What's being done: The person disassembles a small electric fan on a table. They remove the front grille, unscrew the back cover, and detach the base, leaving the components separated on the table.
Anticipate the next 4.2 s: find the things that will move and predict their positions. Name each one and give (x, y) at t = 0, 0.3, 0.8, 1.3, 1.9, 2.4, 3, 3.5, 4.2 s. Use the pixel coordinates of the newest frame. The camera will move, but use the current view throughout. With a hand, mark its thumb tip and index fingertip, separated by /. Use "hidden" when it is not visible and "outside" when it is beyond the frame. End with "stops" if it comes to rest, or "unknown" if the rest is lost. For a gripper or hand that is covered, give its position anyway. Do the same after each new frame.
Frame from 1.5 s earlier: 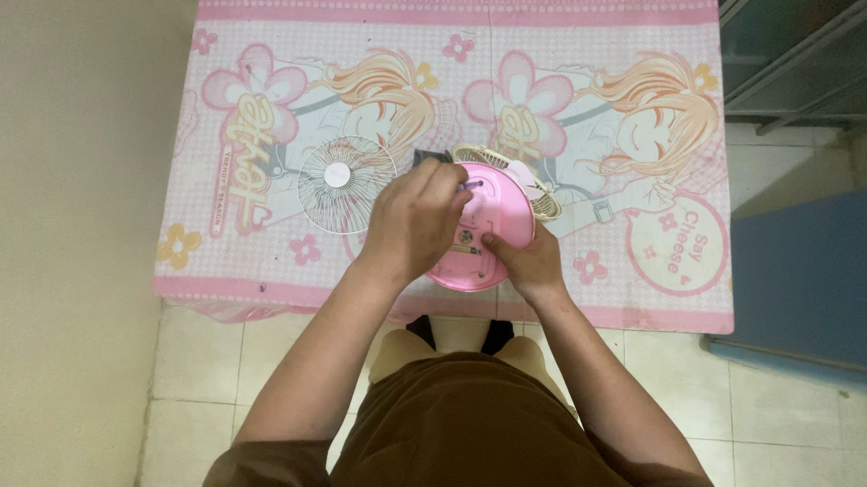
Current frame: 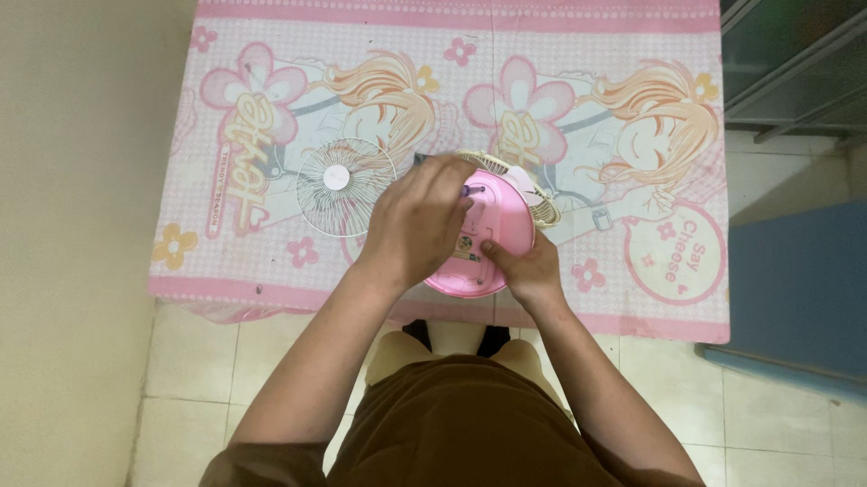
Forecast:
small purple screwdriver: (467, 191) (461, 188) (423, 217) (427, 215) (427, 212) (426, 212) (375, 231) (400, 250) (372, 224)
left hand: (464, 201)/(467, 171) (460, 195)/(459, 164) (478, 198)/(467, 190) (477, 191)/(466, 193) (473, 194)/(471, 191) (477, 188)/(468, 184) (402, 229)/(400, 226) (414, 252)/(412, 248) (382, 225)/(384, 215)
right hand: (487, 243)/(494, 224) (484, 244)/(493, 227) (485, 245)/(492, 228) (481, 248)/(491, 233) (488, 242)/(494, 231) (485, 245)/(491, 234) (516, 235)/(519, 225) (517, 239)/(522, 225) (506, 231)/(509, 219)

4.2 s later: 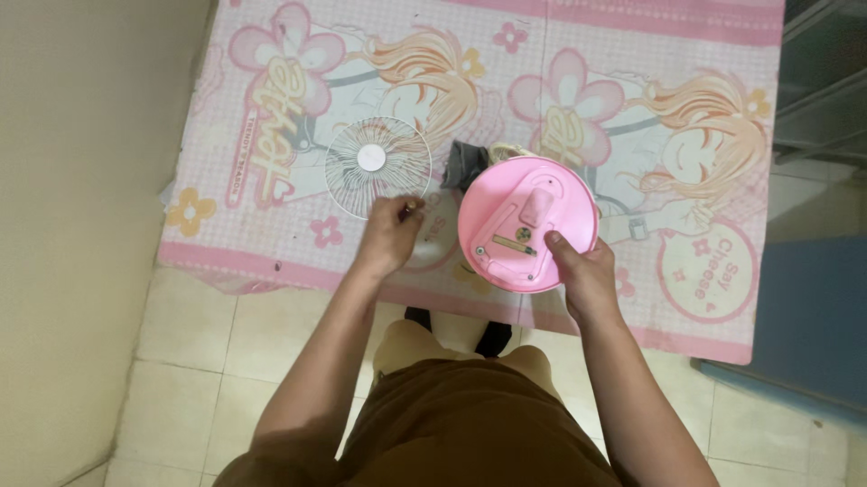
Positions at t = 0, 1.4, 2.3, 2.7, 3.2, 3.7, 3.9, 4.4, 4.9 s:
small purple screwdriver: (408, 210) (527, 296) (550, 290) hidden hidden hidden hidden (543, 269) (538, 267)
left hand: (418, 213)/(421, 202) (512, 303)/(542, 287) (541, 294)/(557, 280) (538, 298)/(575, 268) (544, 278)/(563, 234) (540, 290)/(566, 251) (556, 281)/(565, 252) (534, 280)/(564, 239) (538, 276)/(555, 251)
right hand: (552, 235)/(554, 222) (547, 225)/(543, 216) (538, 225)/(536, 220) (548, 222)/(541, 219) stops

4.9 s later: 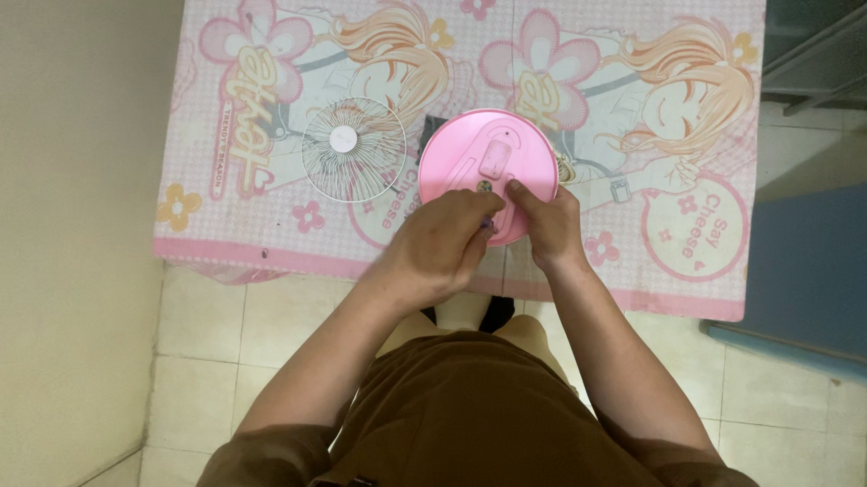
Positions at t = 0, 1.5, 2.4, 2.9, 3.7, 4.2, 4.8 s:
small fan with round pink base: (489, 177) (498, 162) (483, 159) (482, 156) (479, 162) stops
small purple screwdriver: (486, 223) (479, 215) (479, 208) (475, 203) (459, 200) (461, 187) (433, 215)
left hand: (489, 232)/(500, 204) (475, 224)/(482, 201) (485, 214)/(492, 182) (477, 219)/(480, 178) (462, 207)/(462, 181) (467, 206)/(469, 164) (477, 223)/(478, 212)
right hand: (514, 184)/(510, 177) (518, 202)/(512, 198) (503, 198)/(499, 201) (505, 195)/(502, 196) (511, 192)/(502, 199) (509, 193)/(500, 202) (503, 196)/(493, 203)

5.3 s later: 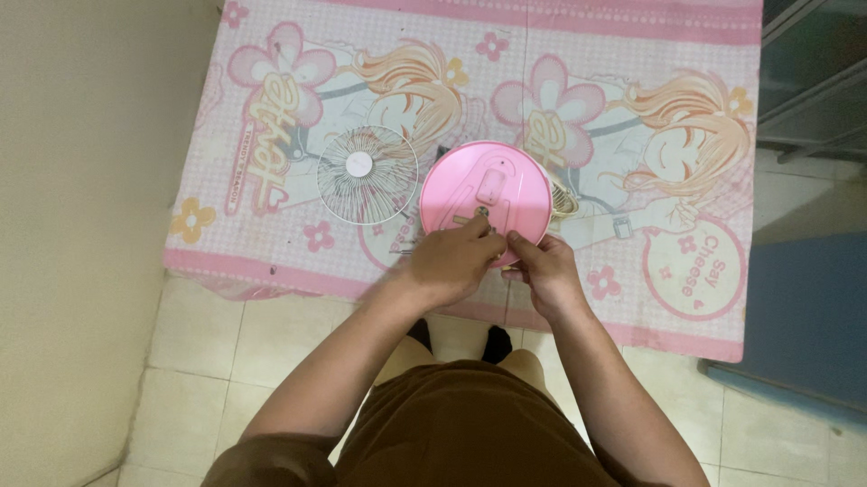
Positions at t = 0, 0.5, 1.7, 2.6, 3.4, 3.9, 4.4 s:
small fan with round pink base: (486, 203) (487, 208) (494, 208) (511, 211) (504, 207) stops
small purple screwdriver: (440, 250) (493, 261) (491, 243) (400, 233) (436, 227) (437, 227) (439, 216)
left hand: (491, 258)/(494, 252) (491, 265)/(495, 256) (489, 247)/(482, 233) (408, 234)/(406, 227) (436, 236)/(443, 217) (438, 236)/(445, 221) (443, 228)/(447, 212)
right hand: (514, 233)/(505, 238) (513, 234)/(506, 238) (517, 230)/(511, 232) (536, 231)/(527, 228) (529, 229)/(516, 228) stops

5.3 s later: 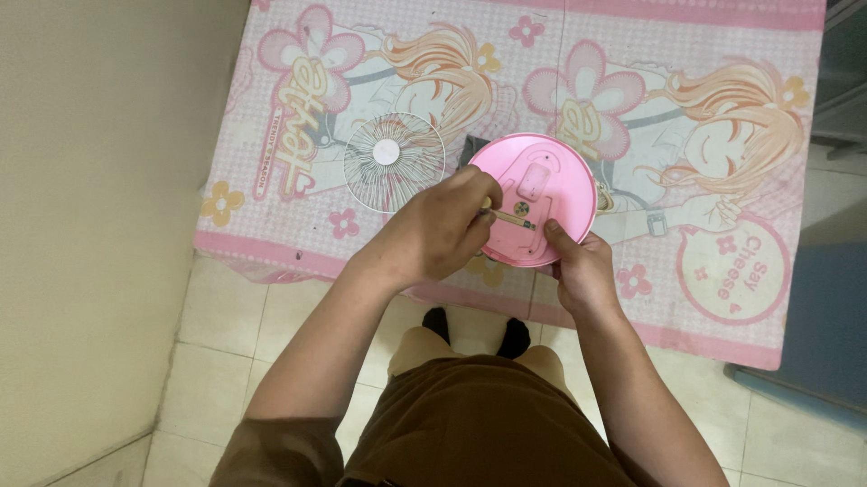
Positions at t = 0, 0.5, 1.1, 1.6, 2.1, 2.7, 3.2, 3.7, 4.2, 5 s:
small purple screwdriver: (485, 204) hidden hidden hidden hidden hidden hidden (460, 219) (460, 216) (459, 211)
left hand: (486, 218)/(492, 201) (482, 230)/(492, 215) (474, 241)/(491, 224) (483, 242)/(496, 224) (475, 238)/(485, 216) (492, 232)/(479, 220) (486, 223)/(472, 212) (461, 227)/(460, 201) (471, 224)/(481, 203) (468, 216)/(465, 190)

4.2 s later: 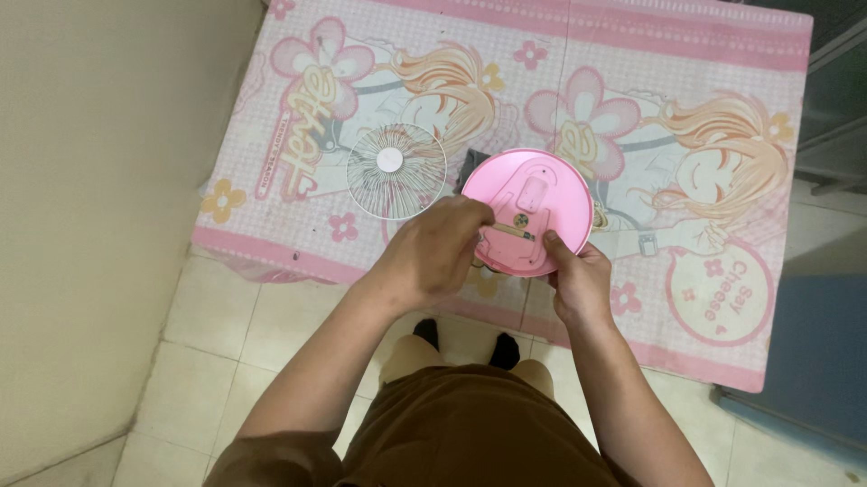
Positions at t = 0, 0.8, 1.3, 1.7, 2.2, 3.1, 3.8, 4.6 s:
small purple screwdriver: (468, 227) (467, 222) (470, 223) (471, 225) (469, 225) (463, 218) (463, 219) (436, 245)
left hand: (478, 235)/(489, 215) (475, 227)/(474, 202) (482, 229)/(477, 200) (482, 230)/(481, 201) (471, 232)/(478, 209) (470, 223)/(466, 202) (463, 226)/(474, 203) (481, 237)/(467, 234)

